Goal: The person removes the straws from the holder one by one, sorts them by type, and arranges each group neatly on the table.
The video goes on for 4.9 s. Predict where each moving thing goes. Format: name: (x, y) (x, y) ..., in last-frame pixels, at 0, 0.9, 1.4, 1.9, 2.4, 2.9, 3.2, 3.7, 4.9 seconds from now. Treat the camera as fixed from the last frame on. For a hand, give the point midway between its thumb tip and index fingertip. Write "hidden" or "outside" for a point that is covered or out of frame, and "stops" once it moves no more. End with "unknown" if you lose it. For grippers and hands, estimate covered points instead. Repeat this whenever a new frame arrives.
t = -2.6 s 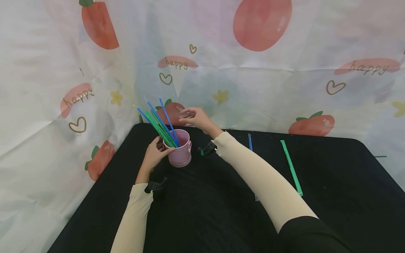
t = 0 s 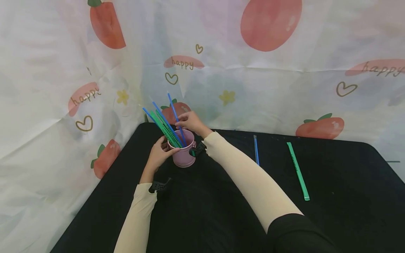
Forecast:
blue wrapped straw: (178, 121) (178, 118) (180, 115) (181, 108) (187, 98) (198, 94) (208, 98) (224, 109) (248, 148)
right hand: (183, 122) (186, 118) (186, 113) (187, 105) (193, 95) (204, 91) (213, 95) (229, 105) (254, 140)

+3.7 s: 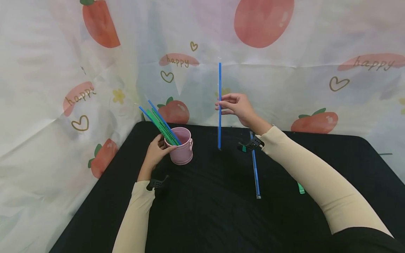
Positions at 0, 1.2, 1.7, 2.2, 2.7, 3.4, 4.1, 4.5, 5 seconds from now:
blue wrapped straw: (220, 105) (244, 144) (244, 151) (244, 155) (245, 160) (245, 162) (246, 164) stops
right hand: (225, 101) (250, 136) (250, 144) (250, 147) (250, 152) (251, 154) (251, 156) stops

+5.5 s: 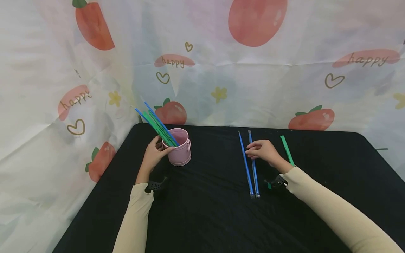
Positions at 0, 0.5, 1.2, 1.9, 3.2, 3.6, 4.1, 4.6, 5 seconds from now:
right hand: (254, 150) (255, 143) (249, 132) (224, 116) (176, 128) (174, 135) (172, 139) (172, 141) (172, 142)

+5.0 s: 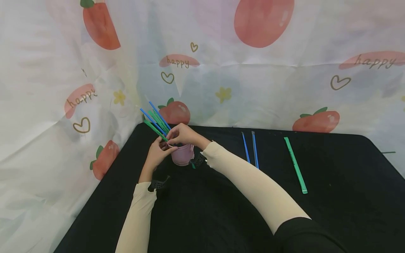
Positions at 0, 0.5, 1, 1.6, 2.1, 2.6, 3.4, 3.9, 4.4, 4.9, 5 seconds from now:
green wrapped straw: (161, 134) (164, 129) (166, 124) (170, 114) (176, 100) (189, 100) (226, 110) (260, 118) (286, 137) (301, 147) (303, 149)
right hand: (175, 142) (175, 135) (176, 128) (179, 115) (185, 100) (196, 99) (232, 108) (265, 115) (292, 131) (307, 141) (308, 143)

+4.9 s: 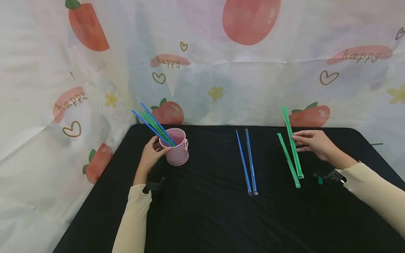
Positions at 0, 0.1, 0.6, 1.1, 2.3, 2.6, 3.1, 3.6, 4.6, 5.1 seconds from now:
green wrapped straw: (292, 142) (295, 144) (302, 153) (300, 157) (298, 158) (298, 158) (300, 158) (300, 163) stops
right hand: (298, 136) (300, 138) (305, 146) (303, 152) (303, 153) (303, 153) (304, 155) (305, 153) (311, 137) (308, 120)

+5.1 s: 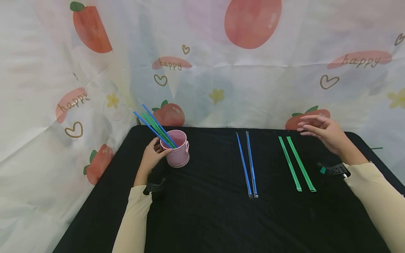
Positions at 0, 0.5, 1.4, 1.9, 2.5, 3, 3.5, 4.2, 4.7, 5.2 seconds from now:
right hand: (308, 124) (291, 109) (234, 105) (204, 116) (182, 125) (173, 132) (171, 134) (169, 141) stops

